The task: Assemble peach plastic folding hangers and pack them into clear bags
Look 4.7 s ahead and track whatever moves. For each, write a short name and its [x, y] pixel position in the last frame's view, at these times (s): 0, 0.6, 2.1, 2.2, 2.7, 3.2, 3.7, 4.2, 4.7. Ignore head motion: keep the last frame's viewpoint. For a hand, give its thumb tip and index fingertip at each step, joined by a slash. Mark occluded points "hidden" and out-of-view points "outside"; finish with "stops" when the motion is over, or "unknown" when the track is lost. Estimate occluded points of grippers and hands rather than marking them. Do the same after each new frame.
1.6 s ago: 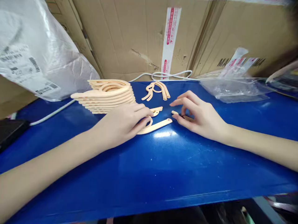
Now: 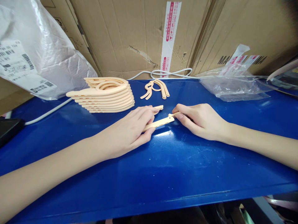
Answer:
small peach plastic hook piece: [176, 114] [178, 115] [177, 117] [177, 118] [178, 119] [182, 120] [180, 117] [182, 116] [180, 122]
left hand: [155, 126]/[151, 132] [155, 127]/[156, 128] [158, 127]/[166, 114] [157, 128]/[167, 114] [158, 128]/[163, 126] [158, 130]/[162, 130] [157, 128]/[163, 127] [157, 127]/[164, 125] [157, 129]/[161, 130]
right hand: [176, 116]/[175, 119] [172, 121]/[168, 118] [173, 122]/[175, 121] [174, 122]/[177, 121] [174, 121]/[177, 120] [171, 126]/[174, 123] [169, 124]/[170, 127] [170, 124]/[167, 127] [172, 125]/[173, 124]

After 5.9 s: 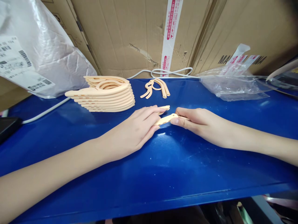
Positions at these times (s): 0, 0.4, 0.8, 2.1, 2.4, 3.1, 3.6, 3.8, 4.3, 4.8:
small peach plastic hook piece: [183, 118] [184, 117] [183, 116] [178, 119] [182, 118] [183, 117] [181, 122] stops
left hand: [159, 126]/[167, 118] [159, 127]/[166, 119] [159, 127]/[166, 118] [158, 128]/[166, 120] [157, 128]/[164, 124] [158, 126]/[161, 129] stops
right hand: [171, 121]/[182, 128] [172, 121]/[181, 127] [171, 120]/[184, 125] [172, 124]/[176, 123] [170, 124]/[177, 126] [170, 125]/[174, 126] [170, 125]/[179, 127] [170, 125]/[176, 123] [171, 125]/[180, 122] [171, 129]/[177, 129]

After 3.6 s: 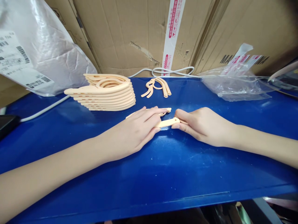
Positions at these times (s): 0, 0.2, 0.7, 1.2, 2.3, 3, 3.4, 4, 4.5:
small peach plastic hook piece: [183, 122] [183, 122] [184, 123] [185, 123] [188, 126] [189, 126] [192, 133] [192, 130] [178, 118]
left hand: [159, 129]/[162, 129] [159, 129]/[164, 129] [160, 129]/[164, 127] [158, 130]/[163, 128] [159, 131]/[160, 134] [160, 130]/[158, 133] [157, 124]/[163, 123] [157, 123]/[161, 117] [157, 121]/[159, 115]
right hand: [172, 125]/[181, 127] [173, 125]/[177, 123] [173, 125]/[182, 122] [173, 128]/[179, 129] [174, 131]/[168, 118] [173, 130]/[167, 120] [184, 142]/[183, 139] [177, 148]/[179, 134] [172, 138]/[181, 122]

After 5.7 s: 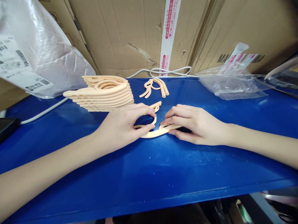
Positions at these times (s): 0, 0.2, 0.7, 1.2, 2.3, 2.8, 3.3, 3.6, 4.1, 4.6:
peach plastic folding hanger: [155, 123] [155, 123] [154, 124] [168, 133] [159, 120] [159, 122] [158, 117] [114, 62] [88, 74] [95, 78]
left hand: [154, 123]/[156, 118] [154, 123]/[156, 119] [146, 117]/[159, 115] [153, 128]/[168, 121] [156, 137]/[160, 104] [156, 142]/[157, 103] [152, 127]/[160, 97] [116, 83]/[113, 47] [84, 83]/[86, 64] [91, 83]/[93, 69]
right hand: [171, 132]/[163, 128] [171, 127]/[162, 123] [175, 115]/[164, 117] [175, 115]/[171, 114] [174, 115]/[184, 125] [172, 119]/[179, 127] [188, 93]/[179, 117] [176, 112]/[169, 113] [174, 116]/[166, 113] [175, 115]/[167, 113]

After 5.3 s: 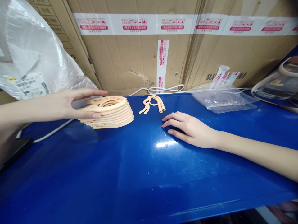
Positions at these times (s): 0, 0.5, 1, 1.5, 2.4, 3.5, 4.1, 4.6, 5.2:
peach plastic folding hanger: [104, 103] [104, 102] [105, 102] [106, 102] [107, 101] [110, 86] [160, 138] [159, 137] [158, 126]
left hand: [102, 113]/[105, 94] [99, 112]/[100, 96] [100, 118]/[102, 95] [99, 116]/[103, 96] [101, 107]/[103, 94] [106, 93]/[109, 90] [145, 141]/[159, 136] [149, 140]/[156, 137] [148, 138]/[148, 138]
right hand: [169, 132]/[163, 129] [169, 132]/[163, 130] [169, 132]/[163, 130] [169, 132]/[163, 130] [169, 132]/[164, 129] [169, 131]/[163, 129] [170, 137]/[171, 142] [168, 139]/[174, 144] [167, 132]/[174, 134]

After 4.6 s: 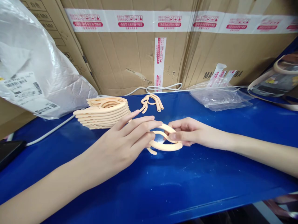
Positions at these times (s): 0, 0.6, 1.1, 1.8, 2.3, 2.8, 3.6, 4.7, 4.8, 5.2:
peach plastic folding hanger: [158, 137] [156, 126] [155, 134] [153, 148] [154, 149] [154, 150] [152, 150] [104, 101] stops
left hand: [148, 140]/[155, 136] [147, 137]/[147, 137] [148, 143]/[151, 144] [148, 174]/[157, 130] [152, 175]/[158, 128] [155, 177]/[160, 131] [145, 157]/[159, 132] [110, 108]/[110, 90] stops
right hand: [167, 138]/[173, 144] [166, 131]/[173, 133] [167, 140]/[170, 145] [170, 154]/[170, 156] [169, 156]/[177, 158] [169, 156]/[168, 160] [170, 140]/[172, 154] [167, 140]/[162, 130] stops

